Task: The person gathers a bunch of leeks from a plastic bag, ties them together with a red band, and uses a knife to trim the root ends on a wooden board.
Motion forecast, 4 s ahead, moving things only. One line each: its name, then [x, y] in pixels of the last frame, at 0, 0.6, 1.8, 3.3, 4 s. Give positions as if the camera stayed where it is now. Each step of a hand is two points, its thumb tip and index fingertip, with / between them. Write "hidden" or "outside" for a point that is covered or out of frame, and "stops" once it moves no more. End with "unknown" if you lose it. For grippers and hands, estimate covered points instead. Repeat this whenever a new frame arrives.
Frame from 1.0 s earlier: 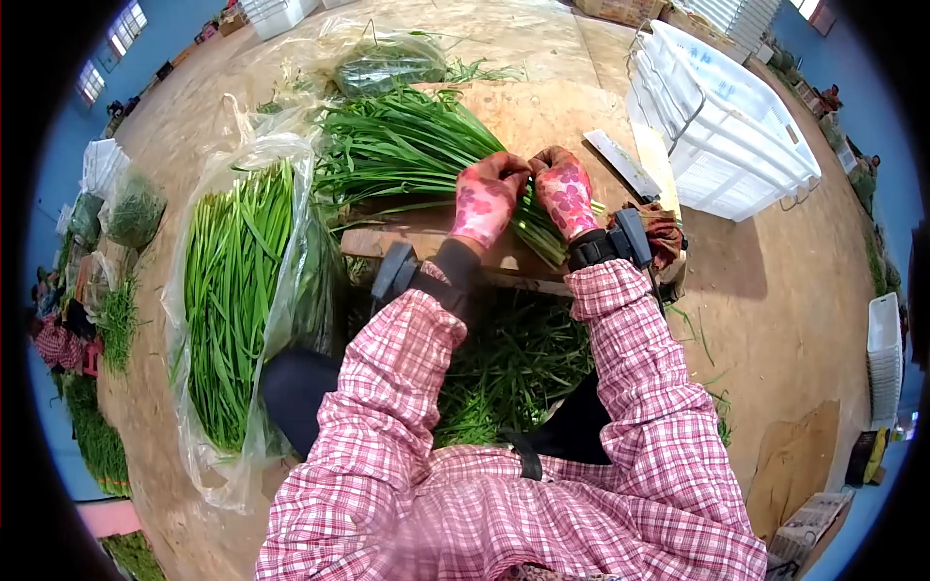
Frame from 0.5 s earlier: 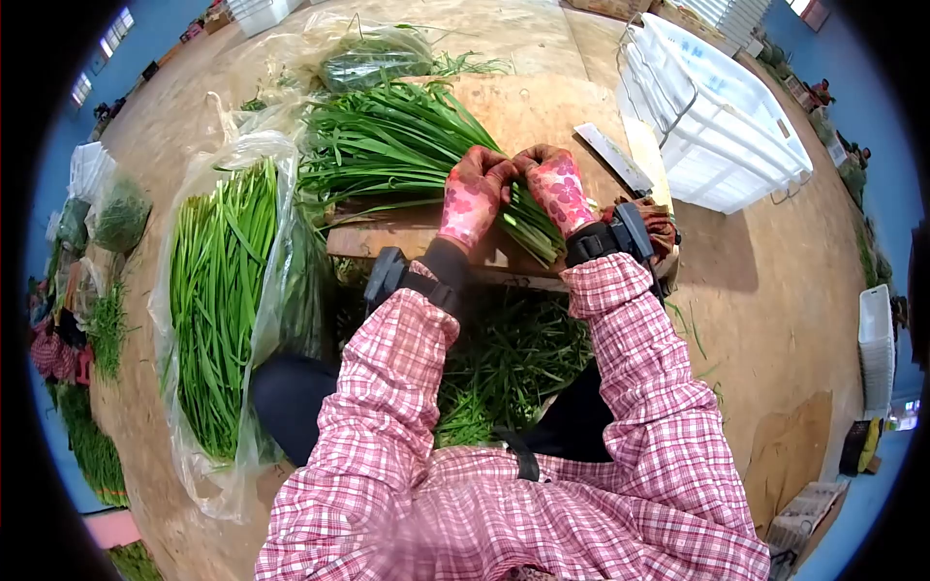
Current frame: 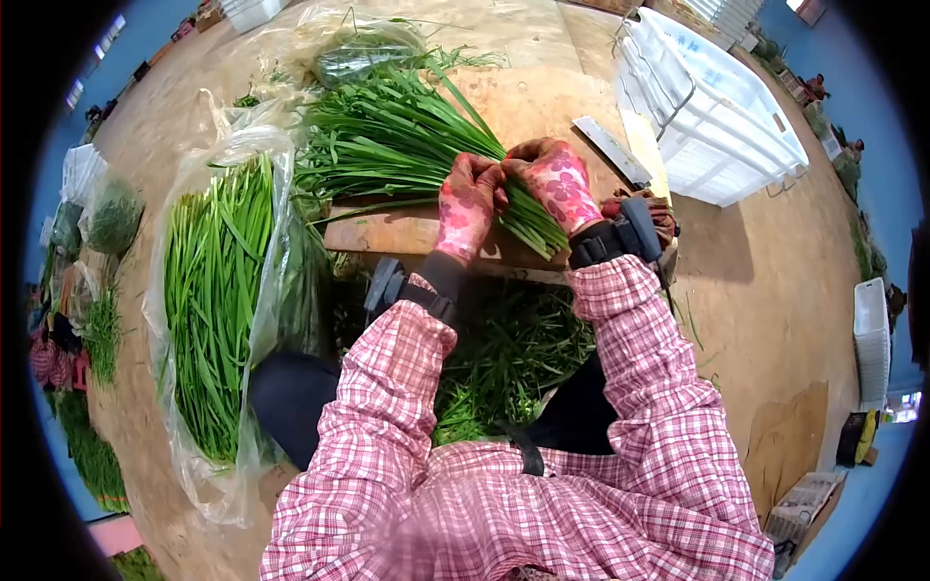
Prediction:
left hand: [498, 166]/[494, 172] [502, 172]/[504, 166] [489, 160]/[494, 168] [481, 187]/[496, 142] [479, 181]/[485, 151]

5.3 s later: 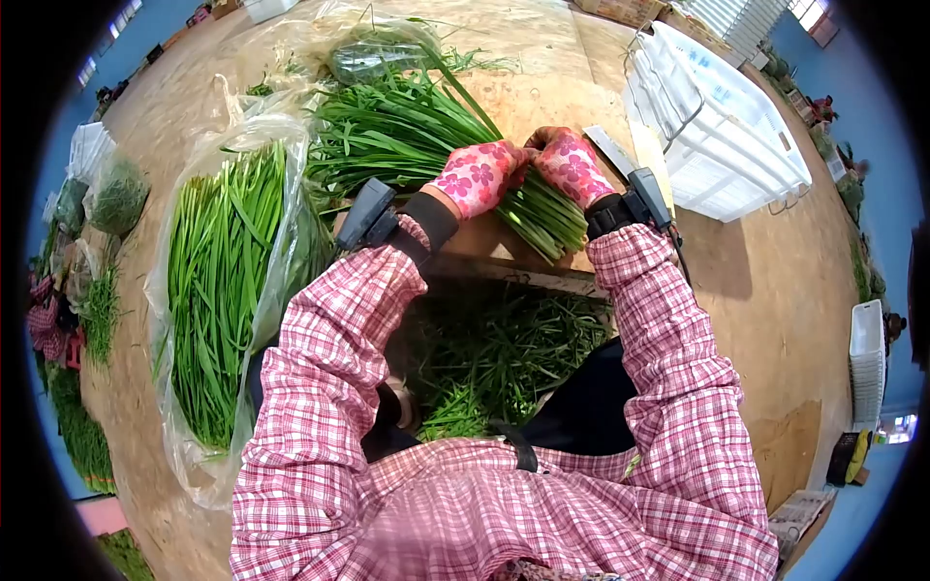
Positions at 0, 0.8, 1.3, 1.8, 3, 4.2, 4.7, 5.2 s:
bunch of green leeks: [430, 142] [454, 148] [459, 141] [457, 146] [427, 161] [446, 151] [454, 111] [435, 143]
cleaver knife with black handle: [612, 154] [612, 154] [628, 170] [681, 166] [594, 198] [625, 137] [549, 220] [605, 176]
red band: [522, 163] [517, 172] hidden hidden hidden hidden hidden [498, 159]
pile of leek root ends: hidden hidden hidden hidden hidden [591, 190] [560, 246] hidden
left hand: [514, 172]/[516, 171] [513, 194]/[526, 152] [526, 200]/[561, 136] [537, 208]/[546, 148] [536, 194]/[534, 175] [540, 202]/[545, 158] [548, 154]/[533, 86] [504, 199]/[513, 118]
right hand: [525, 154]/[530, 153] [644, 177]/[642, 174] [652, 206]/[658, 184] [677, 181]/[682, 173] [568, 209]/[574, 224] [632, 179]/[635, 183] [598, 247]/[604, 251] [620, 209]/[627, 204]

